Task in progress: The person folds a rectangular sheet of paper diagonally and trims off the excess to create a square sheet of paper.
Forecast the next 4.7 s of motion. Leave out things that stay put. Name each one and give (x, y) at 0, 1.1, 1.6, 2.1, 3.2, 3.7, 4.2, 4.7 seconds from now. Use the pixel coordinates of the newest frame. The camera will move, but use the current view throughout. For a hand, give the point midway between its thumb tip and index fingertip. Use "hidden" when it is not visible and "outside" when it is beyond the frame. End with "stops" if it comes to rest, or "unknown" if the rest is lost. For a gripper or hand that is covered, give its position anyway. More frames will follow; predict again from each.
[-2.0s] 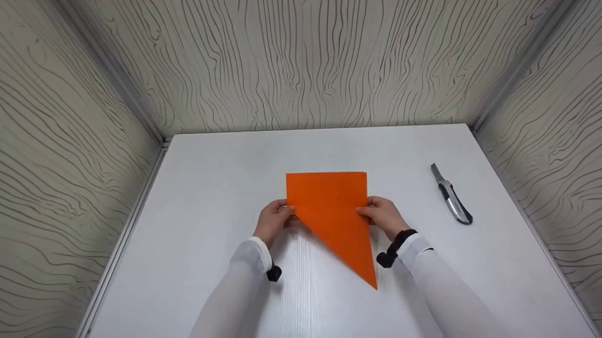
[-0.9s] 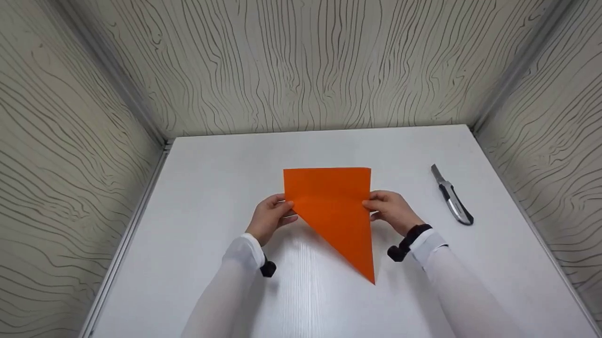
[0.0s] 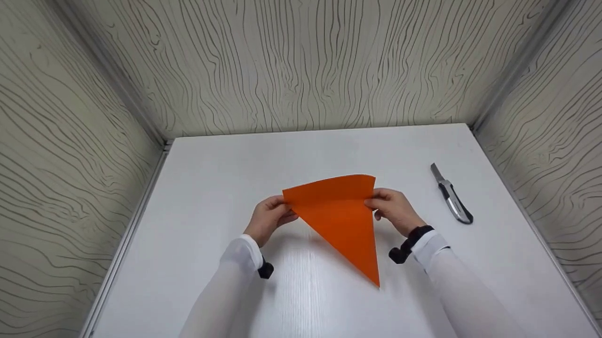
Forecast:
orange sheet of paper: (340, 214) (348, 228) (348, 229) (347, 232) (340, 228) (332, 237) stops
left hand: (302, 209) (299, 213) (296, 214) (302, 215) (305, 215) (329, 220) (337, 222) (337, 220)
right hand: (370, 206) (374, 206) (375, 206) (376, 208) (370, 208) (352, 213) (348, 213) (342, 216)

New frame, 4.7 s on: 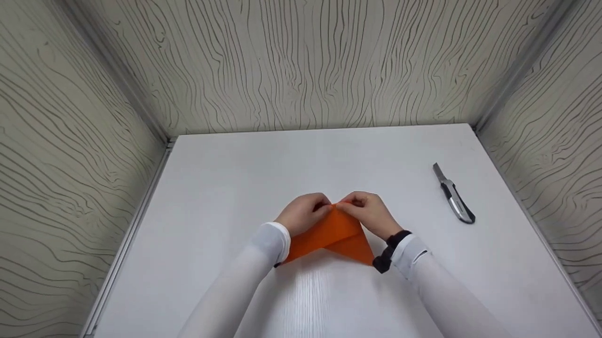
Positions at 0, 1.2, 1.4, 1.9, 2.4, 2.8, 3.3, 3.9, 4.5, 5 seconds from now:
orange sheet of paper: (332, 234) (332, 231) (332, 230) (334, 232) (333, 232) (335, 228) (336, 226) (338, 227) (342, 229) (344, 230)

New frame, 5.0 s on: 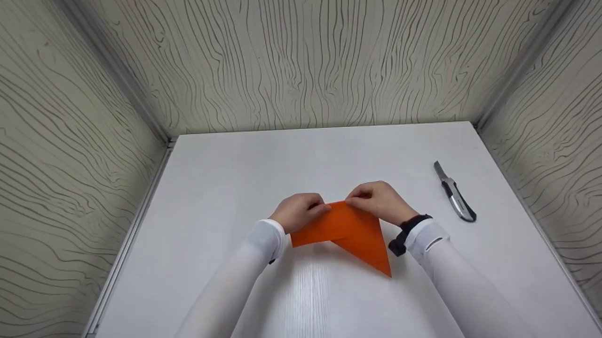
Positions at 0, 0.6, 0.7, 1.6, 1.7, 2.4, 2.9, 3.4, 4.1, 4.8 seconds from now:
left hand: (335, 221) (335, 220) (335, 220) (339, 220) (338, 219) (330, 217) (323, 215) (321, 215) (310, 213) (316, 212)
right hand: (353, 209) (352, 213) (352, 213) (344, 215) (344, 214) (349, 213) (352, 211) (355, 211) (370, 208) (368, 207)

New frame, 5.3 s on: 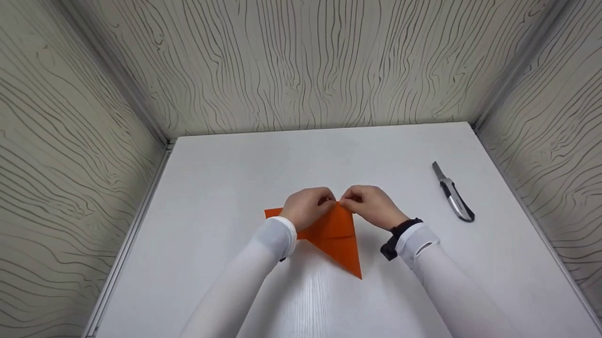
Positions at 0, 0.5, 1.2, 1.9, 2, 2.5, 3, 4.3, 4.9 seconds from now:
orange sheet of paper: (328, 228) (326, 227) (328, 226) (330, 228) (330, 228) (332, 225) (333, 225) (338, 223) (339, 220)
left hand: (342, 211) (336, 211) (331, 212) (334, 213) (334, 213) (331, 213) (327, 212) (317, 213) (312, 211)
right hand: (348, 211) (346, 211) (350, 209) (345, 211) (345, 211) (347, 209) (351, 207) (358, 204) (360, 201)

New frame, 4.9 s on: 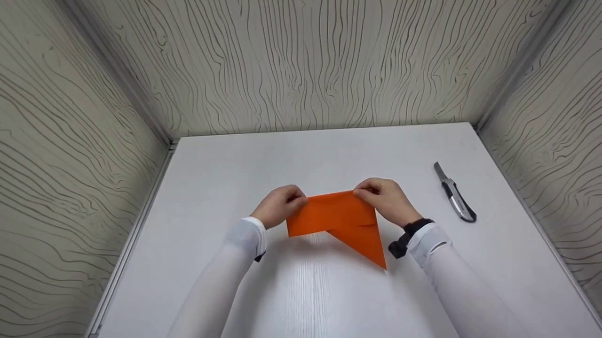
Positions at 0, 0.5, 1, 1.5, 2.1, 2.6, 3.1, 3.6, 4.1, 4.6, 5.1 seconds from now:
left hand: (314, 211) (310, 209) (304, 205) (297, 198) (296, 196) (310, 203) (344, 240) (343, 246) stops
right hand: (361, 201) (365, 199) (371, 196) (374, 198) (367, 215) (371, 216) (369, 224) (368, 232) (369, 236) (373, 239) (385, 236)

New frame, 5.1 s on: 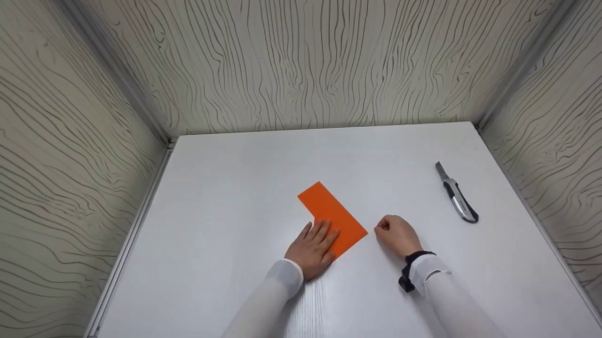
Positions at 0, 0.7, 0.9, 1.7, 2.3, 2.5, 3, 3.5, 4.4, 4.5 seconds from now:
orange sheet of paper: (335, 221) (335, 221) (335, 221) (335, 221) (337, 222) (337, 223) (330, 221) (322, 221) stops
silver and black utility knife: (457, 195) (457, 195) (456, 195) (448, 197) (414, 204) (402, 211) (387, 224) (386, 237) (382, 248) (380, 248)
right hand: (387, 237) (463, 205) (464, 206) (458, 212) (426, 217) (415, 223) (399, 236) (399, 247) (395, 257) (393, 257)

